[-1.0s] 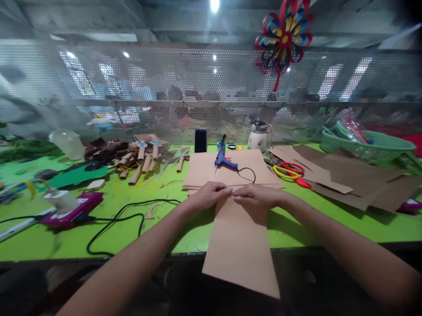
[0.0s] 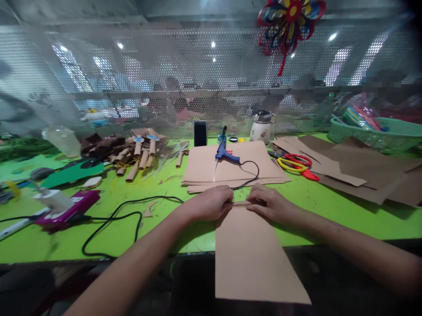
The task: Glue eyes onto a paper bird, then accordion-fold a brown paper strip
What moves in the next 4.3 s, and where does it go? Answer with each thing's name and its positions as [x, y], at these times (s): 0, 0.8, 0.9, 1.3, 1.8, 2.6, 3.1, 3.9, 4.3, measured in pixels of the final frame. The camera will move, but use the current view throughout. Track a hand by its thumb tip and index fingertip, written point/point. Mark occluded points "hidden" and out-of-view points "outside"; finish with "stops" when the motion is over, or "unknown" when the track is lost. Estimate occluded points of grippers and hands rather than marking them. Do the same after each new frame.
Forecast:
brown paper strip: [253, 251] [252, 256] [253, 255] [250, 252] [247, 251] [249, 245] [255, 243] [254, 242] [257, 244]
left hand: [231, 204]/[230, 207] [239, 205]/[234, 209] [240, 206]/[235, 209] [235, 206]/[232, 211] [226, 211]/[233, 213] [234, 212]/[234, 211] [240, 203]/[229, 210] [244, 209]/[240, 210] [244, 211]/[242, 209]
right hand: [249, 207]/[249, 205] [250, 208]/[253, 210] [250, 207]/[253, 211] [253, 206]/[255, 210] [267, 212]/[261, 215] [257, 212]/[255, 213] [260, 210]/[255, 209] [261, 205]/[257, 206] [262, 203]/[268, 210]

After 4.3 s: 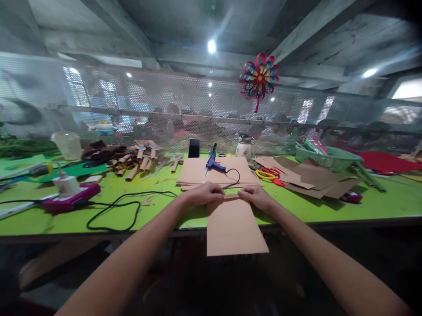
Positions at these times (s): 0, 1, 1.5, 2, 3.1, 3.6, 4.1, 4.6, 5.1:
brown paper strip: [234, 226] [204, 186] [216, 192] [218, 213] [234, 228] [231, 227] stops
left hand: [225, 198]/[224, 200] [219, 187]/[223, 193] unknown
right hand: [239, 193]/[244, 201] [234, 184]/[225, 181] [233, 174]/[228, 179] [231, 183]/[223, 191] [225, 198]/[229, 201] [227, 200]/[229, 201] [225, 200]/[228, 200] [239, 199]/[239, 202] [232, 200]/[235, 200]

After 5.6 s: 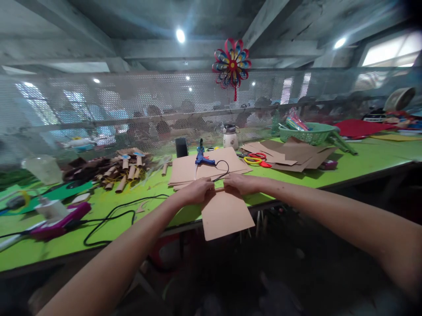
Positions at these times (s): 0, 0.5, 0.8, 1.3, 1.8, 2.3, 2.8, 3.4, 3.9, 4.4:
left hand: [209, 193]/[214, 195] [210, 196]/[215, 195] [202, 187]/[212, 178] [217, 184]/[206, 192] [217, 185]/[214, 191] [219, 186]/[214, 192] [219, 189]/[216, 192] [215, 186]/[209, 193] [215, 184]/[212, 191] [212, 175]/[212, 178]
right hand: [231, 190]/[230, 191] [229, 192]/[229, 193] [231, 190]/[229, 191] [231, 188]/[226, 189] [225, 180]/[227, 186] [224, 182]/[235, 187] [223, 190]/[228, 195] [225, 186]/[228, 192] [227, 179]/[224, 183] [225, 180]/[222, 183]

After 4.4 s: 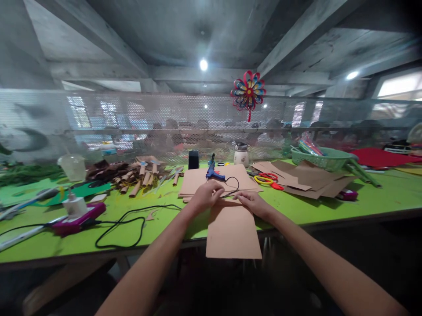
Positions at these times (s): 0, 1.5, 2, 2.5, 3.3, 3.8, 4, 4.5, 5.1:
brown paper strip: [233, 228] [222, 220] [226, 235] [231, 235] stops
right hand: [237, 197]/[233, 200] [232, 193]/[236, 201] [228, 210]/[231, 212] [236, 209]/[236, 212] [235, 213]/[234, 215] [237, 212]/[238, 215] [238, 212]/[238, 214] [236, 212]/[238, 212] [242, 212]/[243, 213]

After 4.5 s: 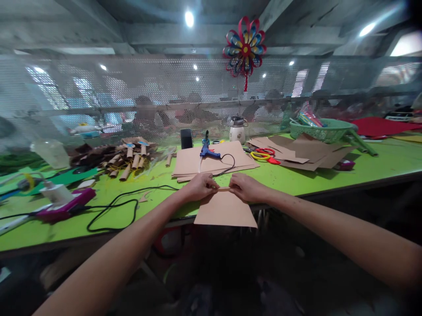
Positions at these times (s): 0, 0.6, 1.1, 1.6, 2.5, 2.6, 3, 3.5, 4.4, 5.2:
brown paper strip: [225, 208] [226, 209] [225, 209] [225, 208] [225, 210] [224, 210] [225, 214] [224, 211] [226, 217] [236, 217]
left hand: [216, 190]/[220, 190] [216, 190]/[220, 191] [209, 188]/[219, 192] [208, 188]/[219, 191] [211, 191]/[217, 195] [213, 192]/[216, 194] [221, 189]/[216, 193] [217, 193]/[215, 195] [206, 196]/[208, 196] [230, 186]/[220, 195]
right hand: [230, 189]/[232, 189] [237, 189]/[237, 190] [242, 193]/[239, 193] [240, 192]/[240, 194] [240, 195]/[240, 194] [240, 195]/[240, 194] [228, 191]/[233, 191] [241, 195]/[240, 196] [234, 189]/[234, 192] [242, 186]/[234, 186]

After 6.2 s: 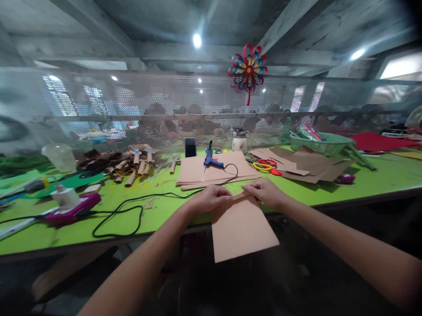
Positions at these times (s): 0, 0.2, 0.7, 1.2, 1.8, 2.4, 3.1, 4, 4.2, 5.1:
brown paper strip: [242, 226] [241, 226] [239, 224] [241, 227] [247, 230] [249, 228] [250, 229] [246, 225] [243, 220] [242, 239]
left hand: [234, 199]/[228, 206] [234, 199]/[229, 206] [234, 197]/[234, 202] [229, 202]/[229, 205] [226, 207]/[225, 208] [226, 208]/[226, 209] [224, 208]/[226, 209] [224, 204]/[222, 208] [222, 203]/[221, 206] [236, 206]/[240, 205]
right hand: [242, 187]/[253, 199] [242, 188]/[250, 199] [245, 190]/[245, 195] [243, 196]/[243, 199] [241, 199]/[242, 202] [242, 198]/[241, 201] [241, 202]/[237, 204] [234, 198]/[245, 196] [242, 192]/[241, 195] [251, 204]/[235, 193]

